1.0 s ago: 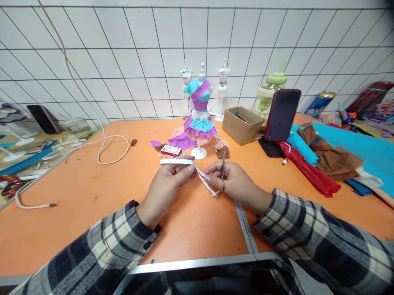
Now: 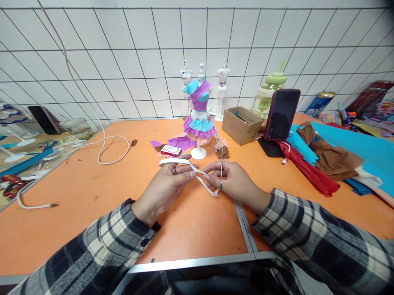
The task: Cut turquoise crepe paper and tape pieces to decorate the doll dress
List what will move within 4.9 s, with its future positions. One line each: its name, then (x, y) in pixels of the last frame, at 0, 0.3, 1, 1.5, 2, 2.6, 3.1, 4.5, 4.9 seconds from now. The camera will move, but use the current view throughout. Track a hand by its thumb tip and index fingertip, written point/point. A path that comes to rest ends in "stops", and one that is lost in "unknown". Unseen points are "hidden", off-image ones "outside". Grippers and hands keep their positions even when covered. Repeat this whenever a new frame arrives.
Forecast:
white tape roll: (175, 162) (166, 159) (172, 161) (172, 162) (173, 162) (172, 160) (155, 146) (134, 163) (132, 164)
small metal scissors: (222, 170) (232, 171) (210, 190) (210, 190) (210, 193) (212, 191) (217, 196) (213, 186) (212, 172)
left hand: (198, 173)/(195, 159) (195, 170)/(190, 159) (205, 182)/(196, 156) (204, 182)/(195, 154) (204, 183)/(196, 156) (196, 168)/(194, 156) (164, 145)/(173, 149) (144, 156)/(137, 171) (216, 180)/(207, 187)
right hand: (201, 178)/(203, 175) (207, 175)/(212, 171) (200, 208)/(216, 205) (198, 207)/(215, 205) (198, 209)/(218, 211) (198, 207)/(215, 208) (205, 216)/(209, 213) (204, 197)/(201, 180) (210, 178)/(208, 157)

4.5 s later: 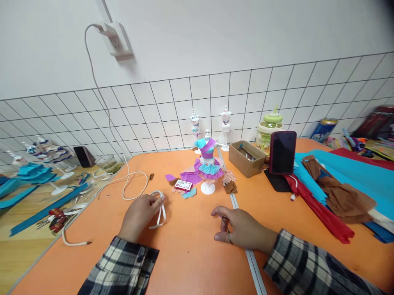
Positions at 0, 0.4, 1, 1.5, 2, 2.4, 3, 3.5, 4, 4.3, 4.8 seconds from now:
small metal scissors: (225, 226) (223, 209) (227, 213) (227, 205) (227, 205) (225, 202) (221, 217) (215, 216) (212, 216) (211, 206) (217, 204)
left hand: (164, 195)/(158, 208) (228, 220)/(220, 227) (222, 230)/(223, 231) (220, 220)/(220, 223) (219, 218)/(220, 220) (216, 216)/(218, 219) (219, 213)/(222, 203) (223, 222)/(217, 215) (222, 227)/(213, 218) (221, 213)/(215, 209) (166, 200)/(157, 206)
right hand: (217, 239)/(214, 218) (222, 216)/(219, 192) (226, 224)/(219, 199) (229, 217)/(224, 195) (228, 214)/(224, 192) (223, 211)/(223, 191) (226, 228)/(220, 188) (222, 236)/(209, 194) (222, 235)/(208, 198) (216, 222)/(209, 199) (229, 208)/(220, 207)

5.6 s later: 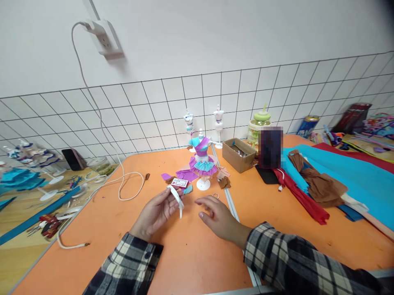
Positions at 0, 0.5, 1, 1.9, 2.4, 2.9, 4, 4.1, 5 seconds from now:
white tape roll: (176, 196) (193, 205) (195, 212) (196, 210) (203, 204) (192, 195) (196, 209) (196, 210) (160, 200)
left hand: (170, 191)/(176, 189) (174, 193)/(180, 203) (184, 205)/(186, 220) (196, 217)/(195, 220) (203, 212)/(203, 218) (192, 203)/(193, 206) (201, 221)/(200, 227) (201, 221)/(200, 227) (168, 198)/(166, 204)
right hand: (203, 216)/(196, 204) (205, 215)/(202, 218) (210, 212)/(203, 203) (211, 214)/(207, 209) (205, 211)/(205, 209) (209, 211)/(210, 209) (211, 218)/(209, 219) (211, 218)/(210, 222) (214, 206)/(207, 205)

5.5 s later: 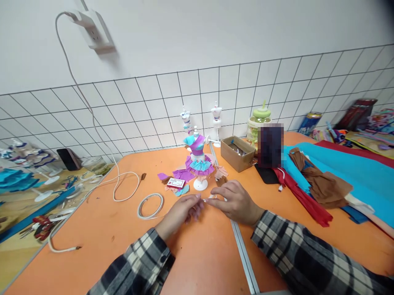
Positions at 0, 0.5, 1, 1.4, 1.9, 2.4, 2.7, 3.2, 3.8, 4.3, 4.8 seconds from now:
small white tape piece: (205, 201) (207, 201) (205, 203) (209, 205) (210, 207) (209, 207) (210, 208) (207, 200) (207, 204) stops
left hand: (199, 195)/(201, 210) (204, 202)/(205, 194) (207, 206)/(204, 209) (209, 208)/(207, 213) (208, 210)/(208, 213) (208, 209)/(208, 214) (207, 210)/(208, 214) (200, 202)/(199, 198) (202, 207)/(207, 205) (202, 207)/(208, 206) (204, 209)/(210, 207)
right hand: (215, 202)/(207, 202) (214, 201)/(205, 196) (214, 198)/(208, 195) (212, 203)/(209, 203) (214, 205)/(211, 206) (213, 206)/(210, 207) (214, 206)/(212, 207) (212, 201)/(212, 205) (209, 205)/(205, 207) stops

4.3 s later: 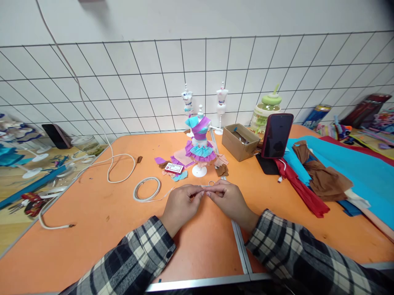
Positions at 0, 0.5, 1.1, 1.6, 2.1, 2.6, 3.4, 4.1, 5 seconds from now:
small white tape piece: (205, 191) (206, 191) (207, 191) (207, 191) (206, 192) (204, 192) (204, 186) (203, 195) (194, 187)
left hand: (201, 193)/(207, 192) (202, 194)/(209, 193) (203, 194)/(209, 194) (203, 194)/(207, 194) (201, 196)/(205, 200) (198, 195)/(202, 197) (203, 193)/(198, 194) (201, 191)/(197, 197) (195, 186)/(192, 192)
right hand: (208, 192)/(202, 190) (210, 192)/(205, 191) (209, 190)/(207, 194) (207, 191)/(207, 193) (209, 193)/(205, 194) (205, 192)/(206, 194) (210, 189)/(206, 189) (204, 193)/(205, 196) (218, 184)/(213, 183)

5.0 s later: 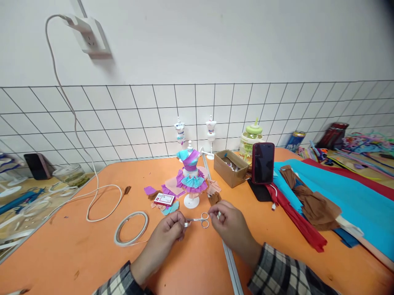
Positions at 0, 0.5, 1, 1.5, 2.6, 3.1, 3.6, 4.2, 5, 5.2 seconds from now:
small white tape piece: (187, 224) (192, 232) (186, 220) (194, 221) hidden hidden hidden (200, 219) (195, 219) (196, 223)
left hand: (188, 223)/(184, 230) (192, 229)/(189, 237) (180, 214)/(180, 218) (179, 230)/(189, 219) (198, 231)/(201, 216) (199, 233)/(201, 220) (199, 232)/(200, 220) (197, 232)/(196, 218) (176, 210)/(189, 209) (181, 214)/(191, 213)
right hand: (212, 218)/(207, 216) (198, 234)/(195, 234) (204, 226)/(201, 228) (204, 228)/(201, 231) (209, 216)/(206, 217) (217, 214)/(212, 212) (209, 224)/(208, 227) (207, 227)/(204, 219) (195, 238)/(191, 223) (201, 227)/(194, 220)

